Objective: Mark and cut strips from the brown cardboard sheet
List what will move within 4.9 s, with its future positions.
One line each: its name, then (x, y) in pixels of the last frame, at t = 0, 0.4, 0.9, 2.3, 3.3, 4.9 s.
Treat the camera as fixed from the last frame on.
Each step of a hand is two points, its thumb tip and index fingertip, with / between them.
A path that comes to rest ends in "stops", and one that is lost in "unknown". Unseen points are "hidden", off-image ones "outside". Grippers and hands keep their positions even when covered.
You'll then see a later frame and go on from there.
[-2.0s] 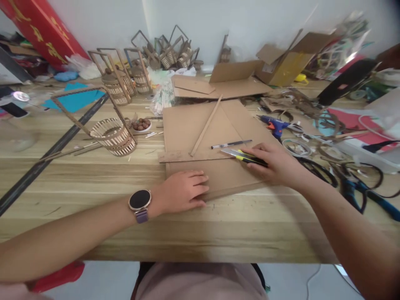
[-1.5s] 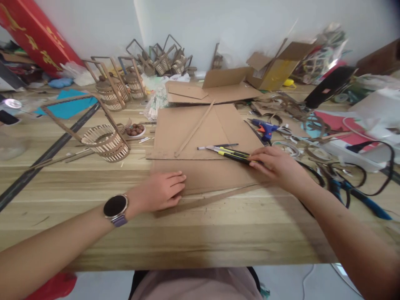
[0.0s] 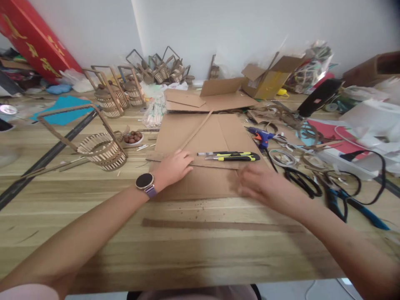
translucent brown ruler: (195, 163) (193, 162) (193, 164) (205, 188) (208, 189) (205, 189)
thin cardboard strip: (220, 225) (221, 229) (208, 133) (208, 137) stops
left hand: (191, 167)/(191, 164) (191, 165)/(186, 160) (186, 168)/(186, 166) (158, 194)/(164, 187) (161, 194)/(170, 188) (153, 190)/(165, 187)
right hand: (240, 188)/(238, 184) (253, 221)/(251, 226) (233, 150)/(228, 139) (252, 187)/(244, 180) (257, 190)/(250, 182) (253, 190)/(250, 182)

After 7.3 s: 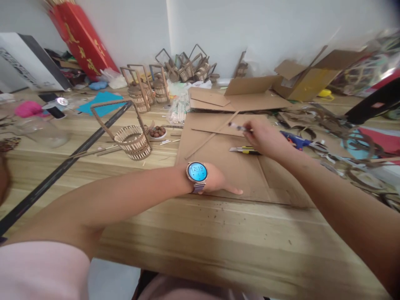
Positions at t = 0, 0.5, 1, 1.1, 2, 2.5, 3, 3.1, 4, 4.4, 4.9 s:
black and clear pen: (245, 128) (298, 174) (206, 202) (201, 199) (197, 206) (195, 203) (194, 200) (193, 200) (254, 202) (250, 196) (247, 197)
translucent brown ruler: (234, 188) (228, 190) (230, 191) (230, 191) (230, 193) (230, 193) (231, 192) (230, 191) (225, 188) stops
left hand: (221, 190)/(235, 187) (196, 189)/(210, 173) (196, 180)/(196, 180) (196, 179)/(195, 181) (195, 185)/(196, 183) (192, 183)/(195, 183) (194, 185)/(196, 184) (193, 184)/(196, 184) (195, 190)/(193, 182) (183, 189)/(188, 179) (184, 188)/(183, 187)
right hand: (247, 134)/(244, 130) (324, 152)/(297, 173) (188, 198)/(184, 198) (184, 198)/(180, 198) (180, 200)/(176, 200) (178, 198)/(175, 198) (178, 196)/(174, 196) (179, 196)/(174, 196) (238, 194)/(235, 192) (236, 192)/(234, 190) (239, 194)/(236, 197)

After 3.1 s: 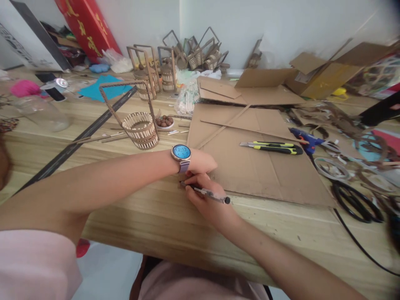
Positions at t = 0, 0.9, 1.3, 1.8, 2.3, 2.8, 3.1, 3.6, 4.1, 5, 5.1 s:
black and clear pen: (206, 193) (266, 198) (262, 191) (260, 192) (258, 191) (230, 197) (211, 189) (208, 190) (206, 190) (310, 202) (327, 202)
left hand: (202, 177)/(204, 177) (204, 183)/(202, 174) (192, 181)/(197, 171) (193, 180)/(192, 179) (192, 180)/(192, 177) (193, 179)/(193, 175) (190, 174)/(191, 176) (190, 173)/(191, 177) (191, 172)/(191, 177) (192, 179)/(192, 174) (193, 179)/(193, 174)
right hand: (189, 188)/(185, 187) (249, 189)/(245, 186) (247, 187)/(244, 185) (250, 189)/(247, 192) (249, 187)/(247, 191) (208, 192)/(200, 191) (192, 186)/(188, 186) (190, 187)/(186, 187) (189, 187)/(185, 187) (272, 195)/(273, 201) (286, 197)/(288, 204)

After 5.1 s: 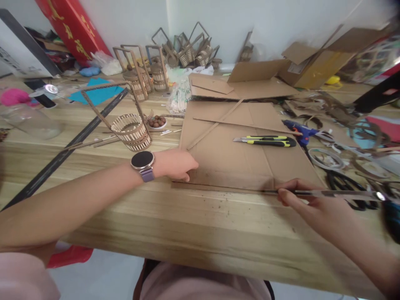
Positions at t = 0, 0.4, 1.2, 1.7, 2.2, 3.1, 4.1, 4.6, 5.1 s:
black and clear pen: (319, 193) (268, 190) (265, 183) (289, 181) (255, 185) (263, 182) (354, 192) outside outside
translucent brown ruler: (230, 179) (230, 179) (237, 176) (236, 176) (235, 177) (235, 177) (239, 179) (240, 178) (240, 169)
left hand: (187, 179)/(187, 173) (186, 178)/(186, 173) (218, 177)/(216, 171) (217, 178)/(213, 175) (220, 180)/(211, 176) (218, 180)/(212, 176) (216, 180)/(210, 175) (216, 179)/(210, 175) (227, 166)/(224, 163)
right hand: (279, 190)/(282, 197) (253, 184)/(246, 178) (252, 178)/(245, 172) (262, 172)/(257, 169) (224, 183)/(221, 186) (234, 183)/(231, 188) (299, 188)/(305, 201) (336, 197)/(341, 208) (337, 186)/(336, 190)

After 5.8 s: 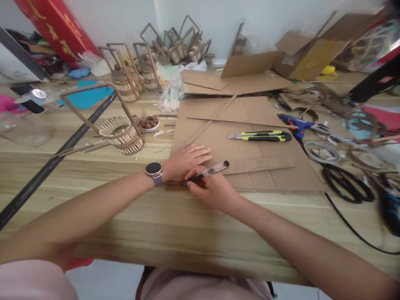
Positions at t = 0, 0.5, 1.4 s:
black and clear pen: (206, 173) (243, 180) (192, 181)
left hand: (198, 174)/(210, 159) (205, 169)/(210, 158) (201, 161)/(207, 160)
right hand: (189, 183)/(186, 183) (223, 187)/(219, 188) (177, 186)/(172, 185)

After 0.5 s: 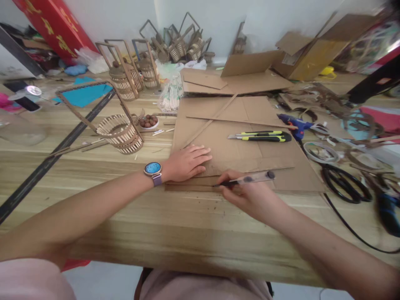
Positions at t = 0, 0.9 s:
black and clear pen: (244, 180) (193, 181)
left hand: (206, 169)/(211, 158) (202, 160)/(208, 159)
right hand: (223, 187)/(219, 188) (177, 186)/(172, 185)

